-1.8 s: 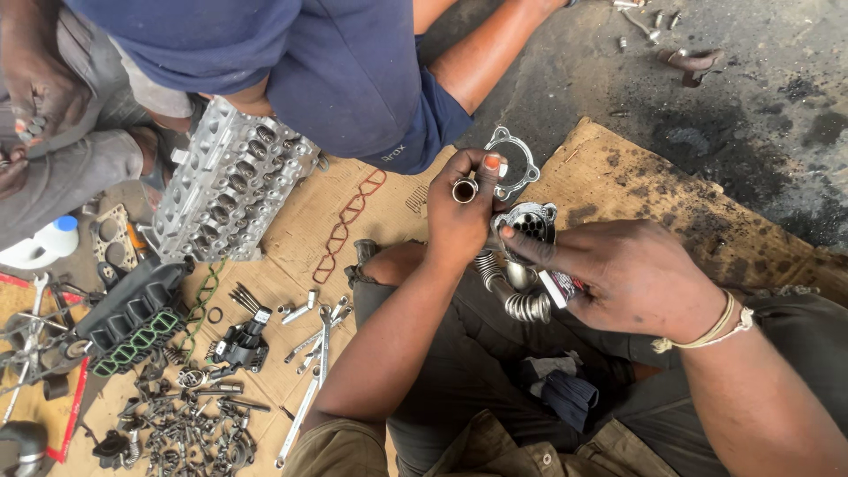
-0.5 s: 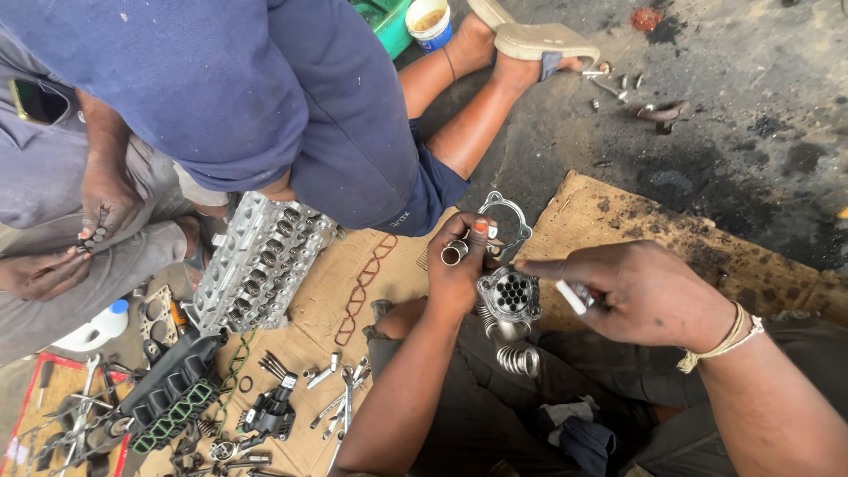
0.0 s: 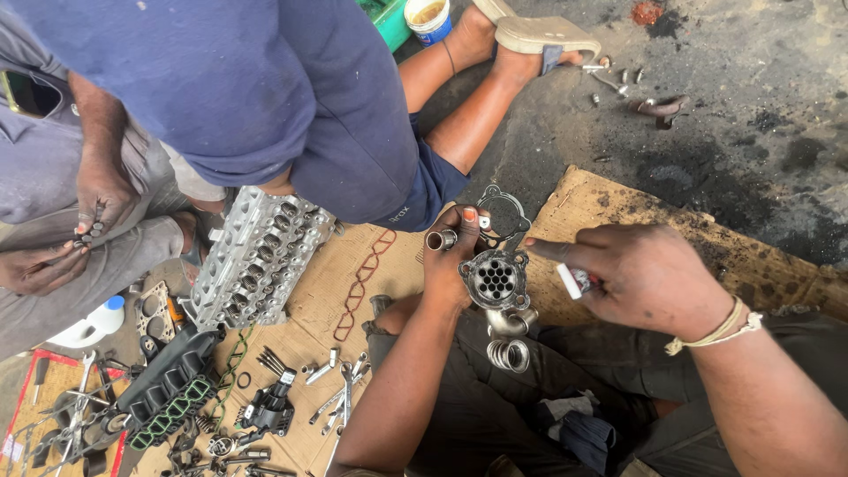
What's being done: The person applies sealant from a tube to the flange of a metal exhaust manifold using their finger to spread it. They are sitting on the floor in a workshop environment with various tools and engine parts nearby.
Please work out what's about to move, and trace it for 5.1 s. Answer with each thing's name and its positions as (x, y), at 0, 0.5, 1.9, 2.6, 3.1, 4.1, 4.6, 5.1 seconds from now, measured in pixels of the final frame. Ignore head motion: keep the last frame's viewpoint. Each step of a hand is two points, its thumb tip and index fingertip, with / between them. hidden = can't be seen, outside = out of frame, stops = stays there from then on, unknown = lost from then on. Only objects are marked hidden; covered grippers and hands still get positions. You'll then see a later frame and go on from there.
metal exhaust manifold with round flange: (496, 286) (493, 288) (485, 256) (491, 265) (490, 256) (468, 246) (452, 258) (479, 294)
sealant tube: (574, 281) (573, 295) (549, 301) (565, 285) (574, 292) (534, 304) (618, 230) (591, 254)
metal ring gasket: (502, 216) (503, 224) (494, 212) (486, 206) (481, 198) (481, 206) (470, 219) (513, 229)
small white tube cap: (485, 221) (485, 224) (473, 209) (469, 207) (466, 201) (463, 204) (455, 211) (497, 228)
left hand: (469, 210)/(486, 219) (468, 208)/(483, 218) (447, 200)/(470, 204) (450, 201)/(474, 212) (446, 195)/(470, 205) (440, 199)/(451, 206) (440, 205)/(457, 214) (483, 211)/(496, 221)
right hand: (584, 286)/(519, 245) (585, 290)/(516, 251) (550, 290)/(501, 261) (558, 282)/(512, 247) (557, 291)/(513, 262) (533, 311)/(490, 243) (593, 259)/(587, 162) (626, 200)/(609, 145)

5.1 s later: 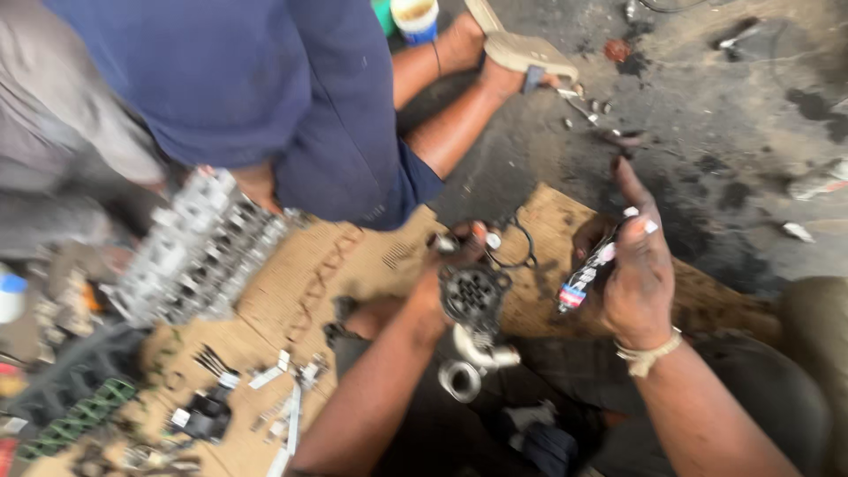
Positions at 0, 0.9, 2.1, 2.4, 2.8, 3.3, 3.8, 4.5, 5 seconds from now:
metal exhaust manifold with round flange: (470, 305) (478, 303) (490, 310) (494, 317) (466, 297) (465, 302) (493, 303) (503, 284) (502, 284)
sealant tube: (591, 272) (537, 252) (567, 234) (566, 243) (539, 235) (547, 235) (536, 246) (524, 229) (524, 234)
metal ring gasket: (509, 244) (466, 233) (499, 223) (483, 217) (463, 209) (470, 212) (475, 205) (483, 196) (484, 198)
small white tube cap: (493, 241) (489, 236) (492, 238) (500, 242) (488, 237) (472, 231) (495, 232) (499, 210) (500, 215)
left hand: (482, 223)/(492, 235) (486, 247)/(480, 231) (487, 236)/(492, 232) (472, 248)/(472, 237) (475, 243)/(473, 229) (468, 243)/(467, 229) (490, 240)/(489, 238) (490, 229)/(491, 222) (490, 231)/(491, 216)
right hand: (632, 222)/(613, 172) (564, 244)/(570, 205) (567, 236)/(581, 194) (574, 244)/(590, 198) (543, 232)/(560, 185) (534, 231)/(553, 182) (559, 234)/(572, 186) (577, 204)/(601, 165) (577, 201)/(603, 161)

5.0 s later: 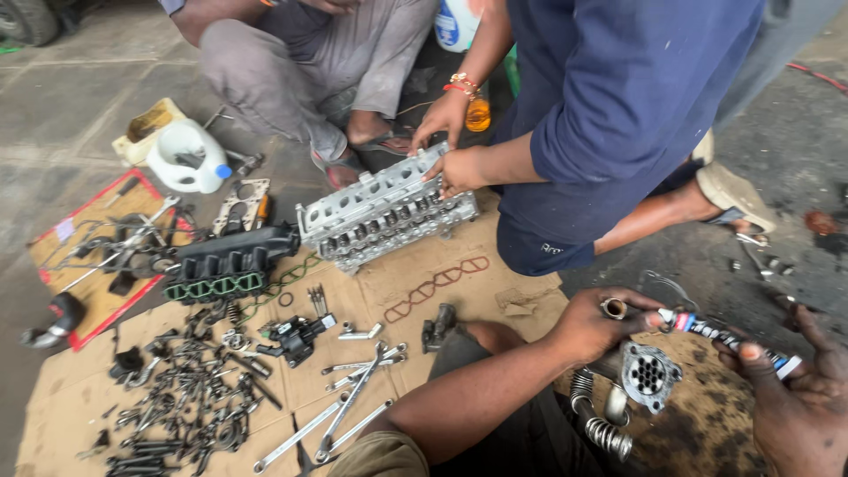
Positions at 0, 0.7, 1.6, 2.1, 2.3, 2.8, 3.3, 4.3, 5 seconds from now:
metal exhaust manifold with round flange: (639, 378) (632, 367) (624, 402) (627, 391) (625, 385) (628, 381) (626, 376) (626, 387) (626, 387)
sealant tube: (733, 342) (740, 365) stops
metal ring gasket: (666, 293) (664, 291) (690, 338) (659, 383) (660, 371) (654, 372) (635, 370) (641, 378) (641, 376)
small white tube cap: (665, 317) (690, 380) stops
left hand: (657, 324)/(660, 312) (643, 306)/(655, 297) (661, 344)/(676, 341) (657, 324)/(668, 317) (651, 319)/(661, 314) (653, 315)/(663, 308) (651, 310)/(657, 305) (654, 320)/(665, 315) (657, 320)/(668, 314)
right hand: (754, 349)/(804, 329) (737, 369)/(805, 351) (714, 357)/(750, 320) (702, 399)/(739, 342) (689, 397)/(745, 336) (681, 387)/(754, 335) (649, 432)/(724, 335) (620, 417)/(682, 329) (623, 427)/(688, 327)

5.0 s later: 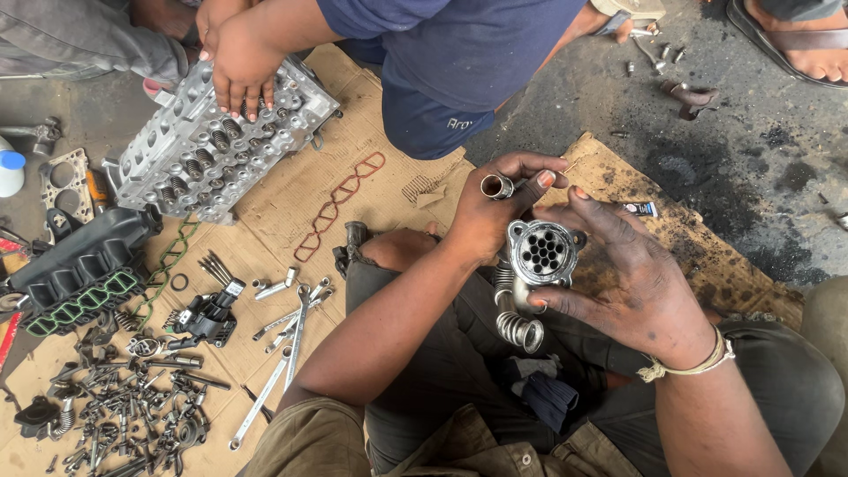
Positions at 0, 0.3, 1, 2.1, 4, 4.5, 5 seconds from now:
metal exhaust manifold with round flange: (538, 261) (535, 259) (535, 259) (511, 230) hidden hidden hidden
metal ring gasket: (545, 250) (542, 250) (540, 250) (514, 215) hidden hidden hidden
left hand: (551, 178)/(562, 166) (547, 174)/(557, 163) (543, 172)/(554, 160) (518, 149)/(528, 139) unknown
right hand: (538, 312)/(573, 188) (565, 314)/(606, 186) (561, 314)/(604, 192) (659, 234)/(743, 129) unknown

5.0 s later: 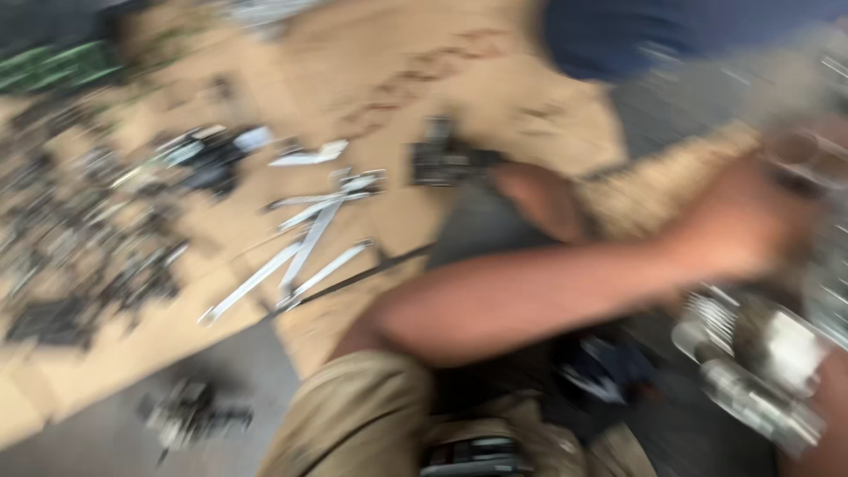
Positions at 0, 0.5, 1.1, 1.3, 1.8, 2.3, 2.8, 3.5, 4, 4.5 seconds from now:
metal exhaust manifold with round flange: hidden (805, 311) (762, 356) (789, 358) (810, 342) (760, 301) (721, 311) (745, 325) (712, 310) (710, 303)
sealant tube: hidden hidden hidden hidden hidden (783, 226) (788, 253) (845, 258) (836, 273) outside
metal ring gasket: hidden (842, 285) hidden hidden hidden (780, 297) (733, 305) (756, 322) (723, 304) (720, 296)
small white tube cap: hidden hidden hidden hidden hidden hidden hidden (833, 219) (784, 211) (786, 202)
right hand: (767, 249)/(773, 246) (654, 174)/(661, 165) (639, 143)/(649, 128) (649, 155)/(660, 140) (738, 178)/(756, 160) (764, 244)/(814, 229) (767, 258)/(802, 235) (838, 266)/outside (831, 291)/outside outside

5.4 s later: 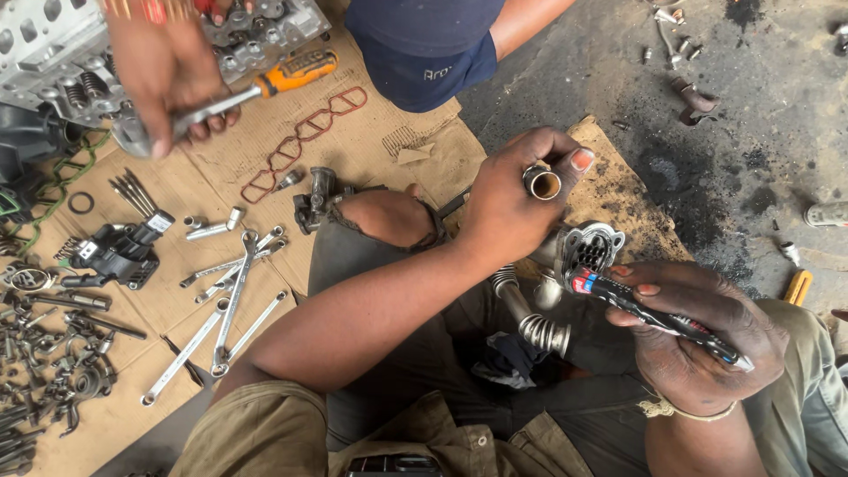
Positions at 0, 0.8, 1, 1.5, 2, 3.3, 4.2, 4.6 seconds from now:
metal exhaust manifold with round flange: (570, 262) (569, 264) (567, 263) (571, 264) (572, 266) (567, 268) (515, 237) (507, 220)
sealant tube: (659, 318) (662, 314) (669, 309) (691, 311) (685, 303) (691, 315) (711, 244) (805, 241)
metal ring gasket: (590, 256) (590, 259) (590, 259) (593, 261) (592, 263) (589, 264) (522, 231) (514, 212)
small white tube cap: (588, 154) (591, 160) (593, 159) (596, 160) (595, 162) hidden (534, 153) (528, 137)
left hand: (591, 157)/(572, 161) (593, 168)/(572, 166) (595, 166)/(574, 163) (597, 170)/(576, 166) (597, 172)/(577, 169) (598, 168)/(578, 168) (529, 148)/(523, 159) (524, 132)/(521, 142)
right hand: (637, 305)/(656, 284) (645, 300)/(665, 281) (645, 292)/(664, 273) (658, 290)/(677, 273) (657, 298)/(678, 271) (641, 307)/(640, 267) (680, 258)/(672, 237) (794, 213)/(811, 190)

